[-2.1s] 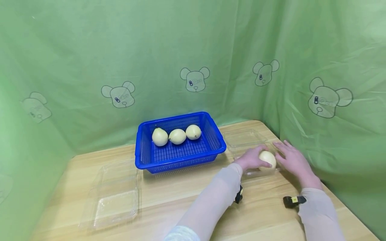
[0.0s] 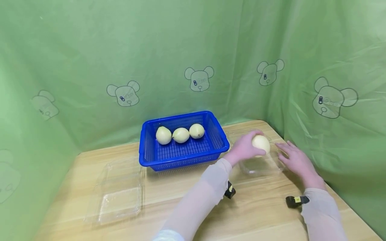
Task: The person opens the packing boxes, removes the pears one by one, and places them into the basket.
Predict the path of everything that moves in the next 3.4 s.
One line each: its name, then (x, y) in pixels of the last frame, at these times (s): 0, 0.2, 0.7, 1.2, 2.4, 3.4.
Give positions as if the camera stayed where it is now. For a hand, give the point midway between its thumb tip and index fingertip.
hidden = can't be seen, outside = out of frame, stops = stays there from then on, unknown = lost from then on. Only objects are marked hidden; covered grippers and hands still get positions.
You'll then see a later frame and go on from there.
pale yellow pear: (261, 145) (256, 138) (237, 126) (219, 126) (199, 137) (199, 143)
left hand: (273, 142) (268, 136) (249, 124) (231, 124) (211, 140) (211, 143)

